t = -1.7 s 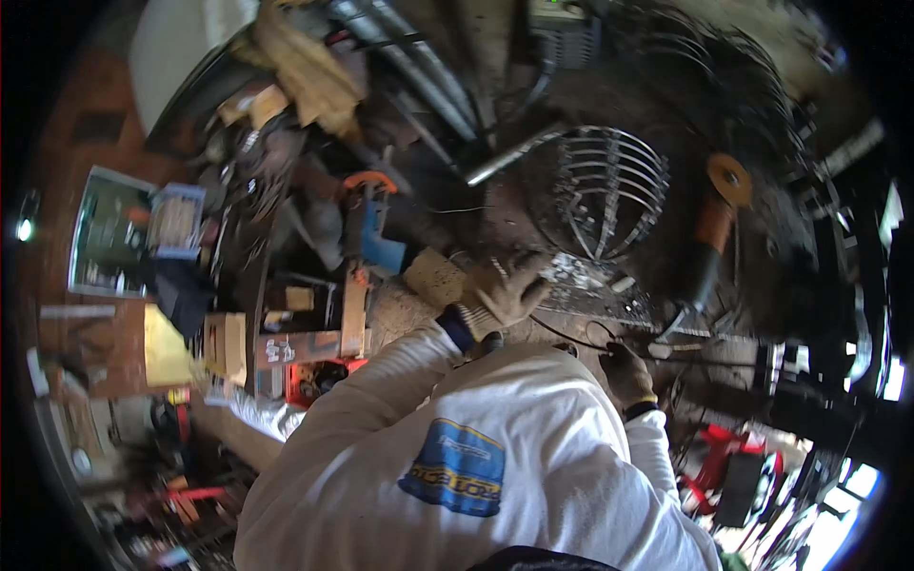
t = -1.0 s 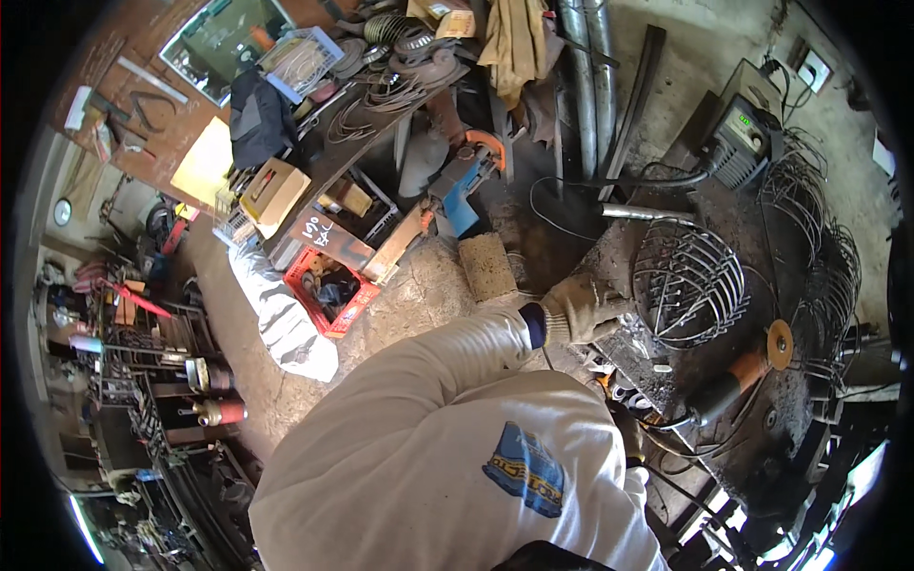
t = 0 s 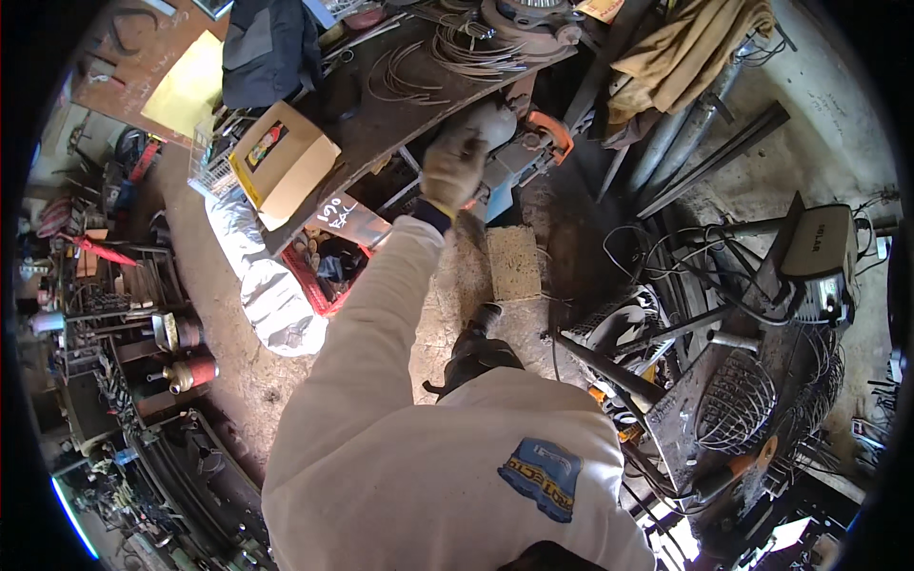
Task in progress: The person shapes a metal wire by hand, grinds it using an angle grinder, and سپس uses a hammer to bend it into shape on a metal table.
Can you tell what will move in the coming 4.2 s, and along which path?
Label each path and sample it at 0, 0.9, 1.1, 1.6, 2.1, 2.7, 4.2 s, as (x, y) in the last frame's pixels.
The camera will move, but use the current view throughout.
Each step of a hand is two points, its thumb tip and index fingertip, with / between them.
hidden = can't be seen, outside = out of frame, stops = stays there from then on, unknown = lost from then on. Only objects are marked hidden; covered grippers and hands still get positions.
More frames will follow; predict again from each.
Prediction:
curved metal wire: hidden hidden hidden hidden (709, 385) (712, 448) (692, 414)
left hand: (484, 144)/(480, 141) (422, 69)/(410, 73) (402, 64)/(391, 67) (413, 35)/(405, 22) (686, 354)/(699, 338) (708, 437)/(723, 426) unknown
right hand: (596, 433)/(597, 428) (545, 468)/(550, 466) (540, 463)/(545, 457) (544, 446)/(538, 450) (606, 455)/(610, 447) (688, 477)/(693, 469) (686, 461)/(694, 454)

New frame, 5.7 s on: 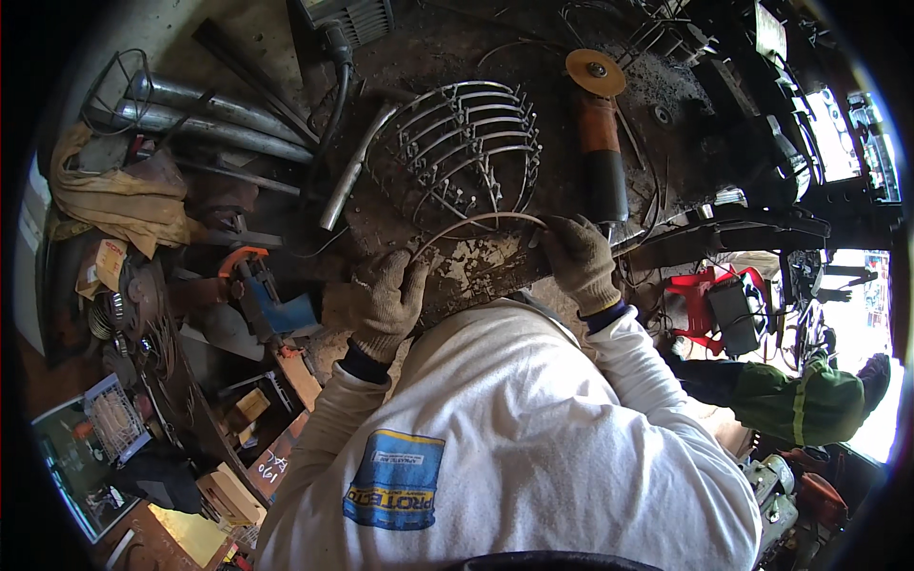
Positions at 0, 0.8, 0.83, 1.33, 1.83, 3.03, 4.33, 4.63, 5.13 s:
curved metal wire: (476, 217) (473, 218) (474, 218) (473, 219) (472, 219) (473, 218) (472, 206) (473, 205) (478, 196)
left hand: (425, 267)/(412, 253) (426, 266)/(414, 255) (425, 266)/(413, 254) (420, 266)/(415, 252) (422, 265)/(415, 254) (425, 267)/(415, 255) (407, 262)/(400, 239) (425, 265)/(415, 242) (421, 265)/(414, 243)
right hand: (546, 233)/(544, 220) (550, 233)/(552, 213) (553, 234)/(556, 213) (584, 226)/(585, 201) (580, 227)/(579, 204) (542, 234)/(542, 219) (546, 228)/(547, 214) (547, 227)/(548, 213) (556, 221)/(554, 209)

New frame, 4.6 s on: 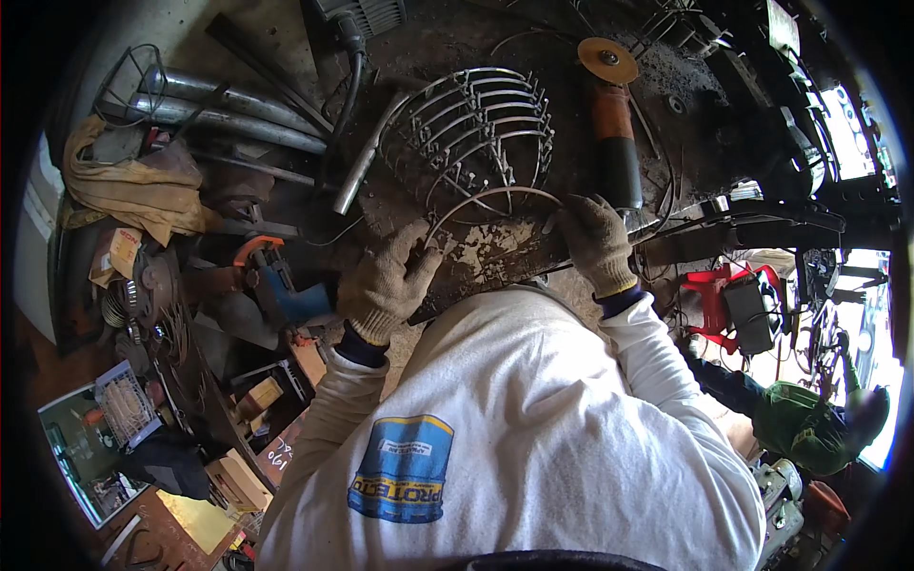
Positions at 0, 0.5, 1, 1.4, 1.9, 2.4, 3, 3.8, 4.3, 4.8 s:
curved metal wire: (487, 191) (491, 183) (492, 182) (489, 162) (492, 148) (477, 155) stops
left hand: (438, 250)/(428, 227) (434, 250)/(427, 228) (435, 250)/(428, 229) (431, 234)/(420, 214) (439, 216)/(432, 197) (415, 230)/(406, 213) (370, 242)/(363, 230) (418, 215)/(407, 207) (421, 218)/(409, 211) (419, 220)/(409, 216)
right hand: (561, 214)/(562, 200) (570, 208)/(568, 197) (569, 208)/(567, 196) (568, 173)/(573, 161) (565, 153)/(568, 150) (561, 151)/(555, 144) (642, 134)/(633, 116) (555, 148)/(556, 139) (559, 149)/(561, 141) (565, 148)/(560, 141)

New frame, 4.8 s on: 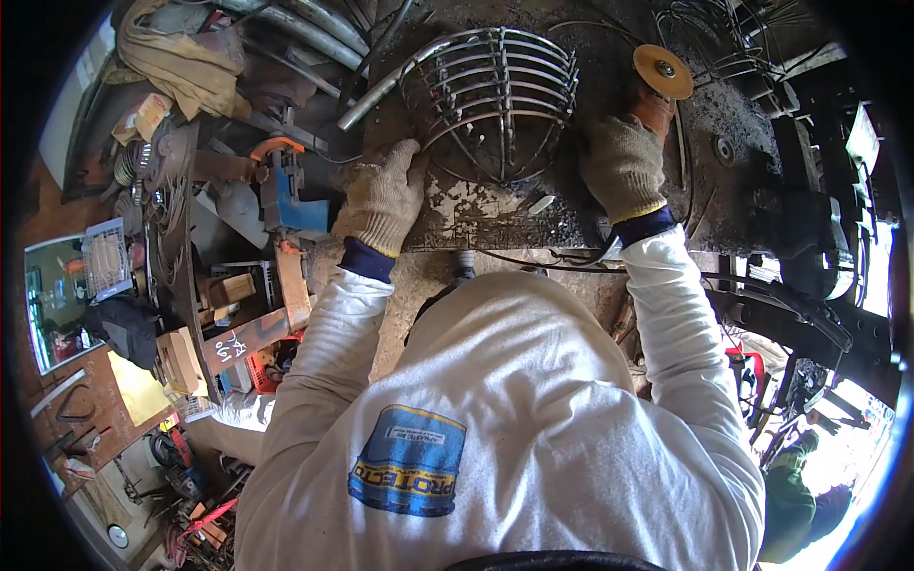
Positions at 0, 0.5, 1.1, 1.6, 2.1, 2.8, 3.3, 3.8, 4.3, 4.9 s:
curved metal wire: (494, 114) (493, 117) (492, 118) (501, 118) (491, 113) (479, 109) (482, 109) (483, 111) (467, 111) (479, 119)
left hand: (419, 159)/(411, 152) (415, 170)/(415, 145) (418, 169)/(413, 154) (420, 158)/(415, 146) (412, 159)/(403, 147) (407, 154)/(394, 145) (411, 155)/(398, 145) (409, 156)/(399, 145) (392, 166)/(390, 151) (410, 160)/(397, 150)
right hand: (590, 141)/(589, 134) (581, 140)/(587, 135) (577, 137)/(583, 129) (646, 119)/(643, 106) (740, 210)/(736, 198) (716, 226)/(713, 213) (696, 208)/(695, 194) (611, 227)/(616, 210) (542, 232)/(542, 206) (526, 228)/(527, 205)

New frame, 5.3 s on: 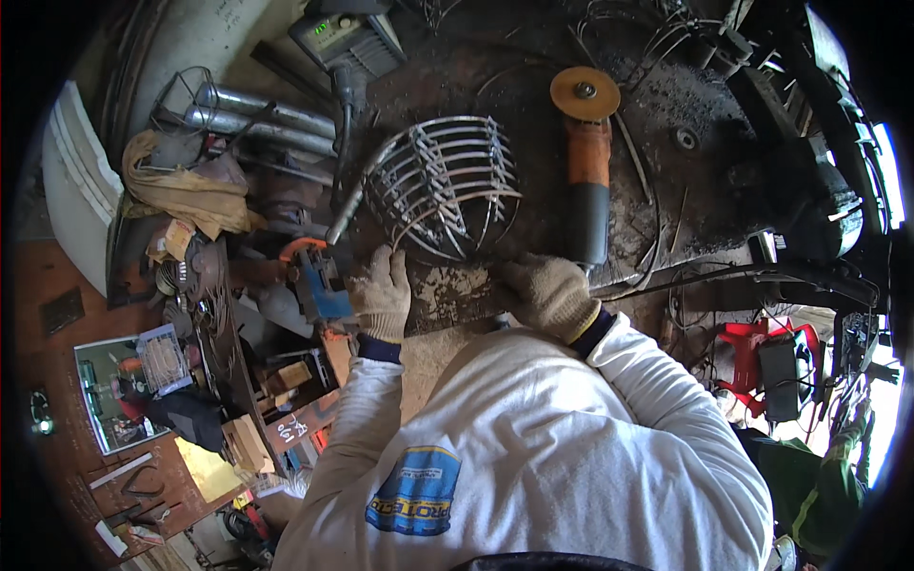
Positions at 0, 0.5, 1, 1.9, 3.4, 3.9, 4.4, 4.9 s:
curved metal wire: (447, 201) (393, 109) (395, 76) (411, 74) (460, 241) (446, 252) (463, 263) (543, 232)
orange and black angle grinder: (588, 168) (588, 168) (588, 168) (588, 168) (588, 168) (585, 161) (620, 207) (643, 374)
left hand: (398, 256)/(388, 252) (337, 217)/(327, 212) (350, 137)/(350, 149) (346, 133)/(349, 140) (407, 323)/(404, 299) (404, 296)/(407, 285) (435, 286)/(443, 281) (474, 269)/(477, 276)
right hand: (502, 293)/(502, 274) (501, 291)/(498, 270) (498, 288)/(497, 269) (489, 289)/(486, 269) (532, 248)/(525, 259) (567, 192)/(604, 178) (588, 239)/(619, 212) (602, 396)/(651, 353)

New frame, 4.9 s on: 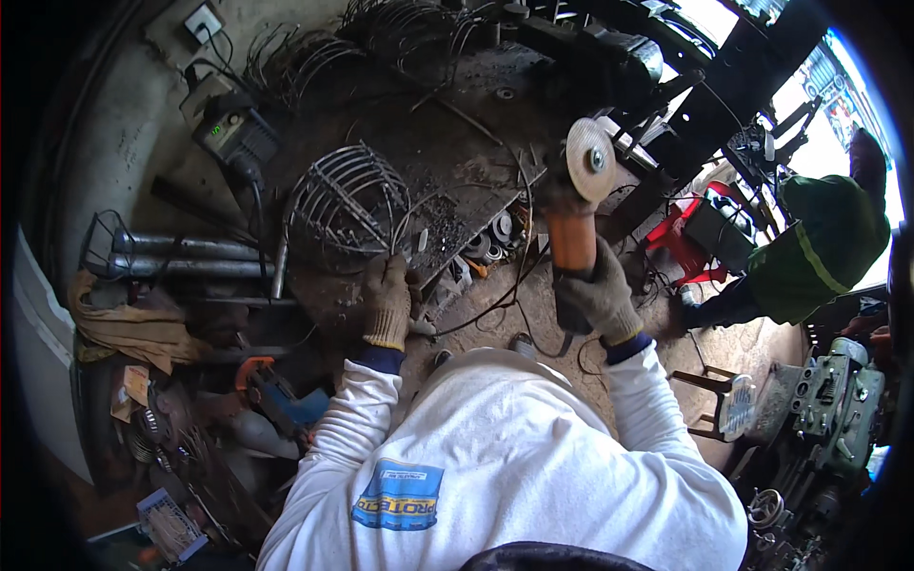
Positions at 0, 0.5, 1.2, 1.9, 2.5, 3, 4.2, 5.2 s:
curved metal wire: (436, 194) (435, 188) (434, 183) (436, 181) (458, 185) (431, 201) stops
orange and black angle grinder: (574, 243) (572, 266) (576, 270) (576, 271) (572, 269) (554, 202) (553, 226) (584, 272)
left hand: (400, 256)/(406, 263) (396, 248)/(391, 252) (395, 259)/(371, 249) (386, 260)/(366, 256) (441, 283)/(428, 273) (570, 318)/(571, 270) (574, 304)/(565, 270) (426, 292)/(434, 261)
right hand: (556, 281)/(571, 233) (565, 310)/(577, 261) (575, 319)/(579, 269) (579, 325)/(577, 270) (576, 318)/(577, 265) (553, 254)/(572, 202) (581, 211)/(544, 199) (580, 281)/(582, 249)

